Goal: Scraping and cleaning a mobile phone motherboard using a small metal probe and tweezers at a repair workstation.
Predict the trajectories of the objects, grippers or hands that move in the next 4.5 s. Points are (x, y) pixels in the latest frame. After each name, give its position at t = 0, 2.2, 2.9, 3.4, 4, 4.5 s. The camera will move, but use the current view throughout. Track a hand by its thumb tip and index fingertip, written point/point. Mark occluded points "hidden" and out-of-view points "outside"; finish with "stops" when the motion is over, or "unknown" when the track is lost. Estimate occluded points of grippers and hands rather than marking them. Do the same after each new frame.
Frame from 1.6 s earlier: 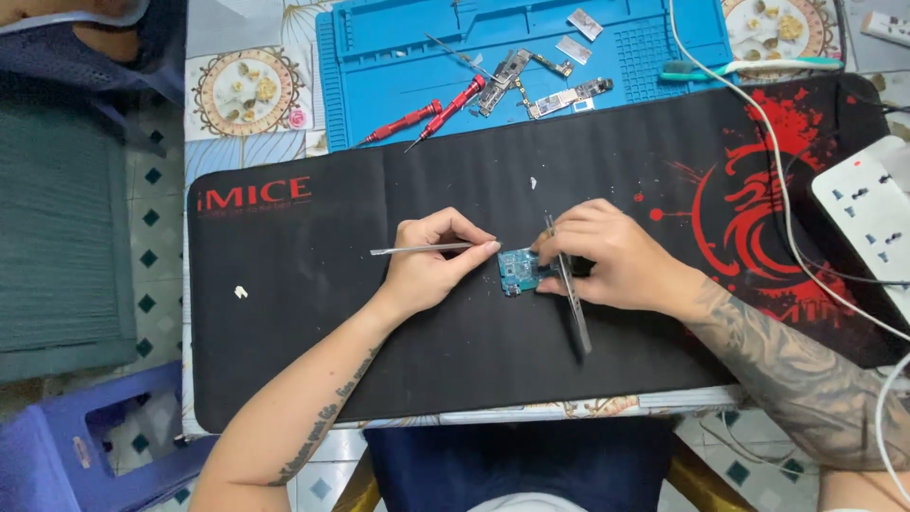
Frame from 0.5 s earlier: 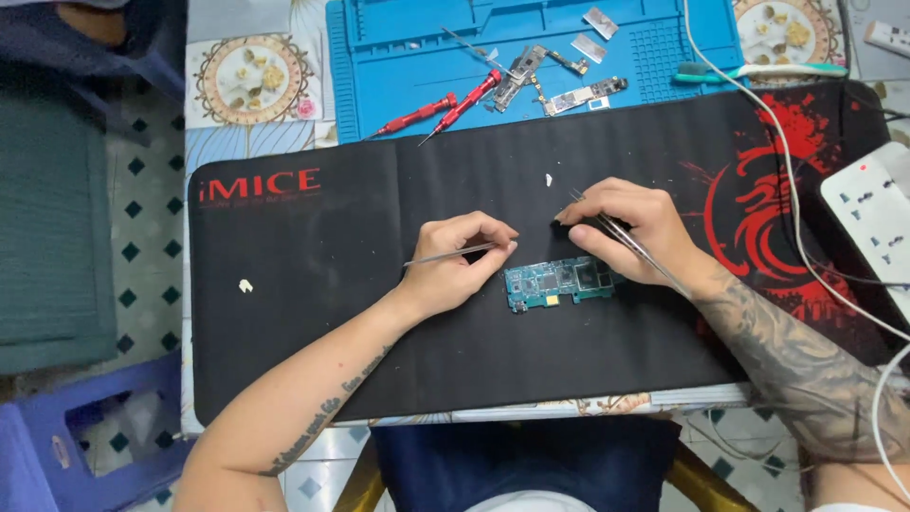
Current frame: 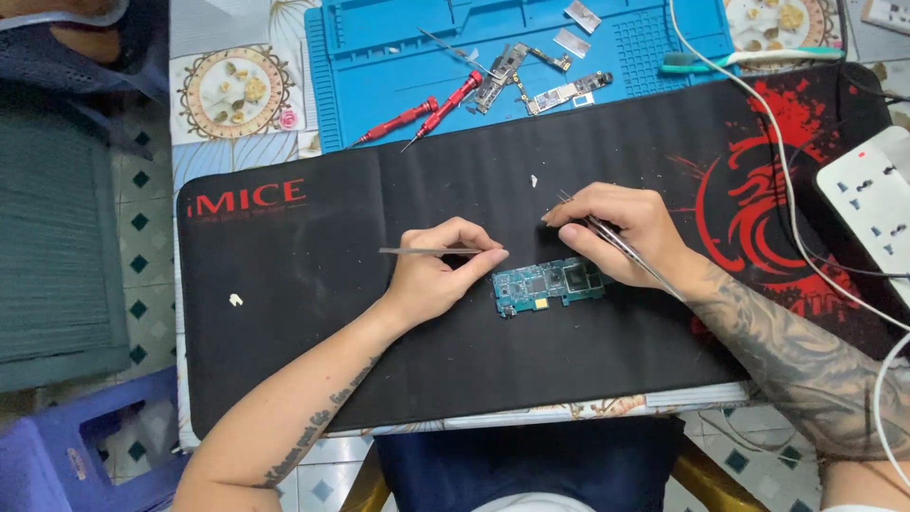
blue-green phone motherboard: (547, 284) (547, 287) (549, 288) (547, 293) (530, 292) (517, 293)
thin flat-ended metal probe: (439, 252) (457, 277) (457, 280) (457, 286) (461, 294) (451, 306)
metal tweezers: (623, 247) hidden hidden hidden (615, 288) (592, 308)
left hand: (498, 251)/(492, 249) (497, 287)/(489, 292) (498, 291)/(486, 299) (499, 297)/(493, 299) stops

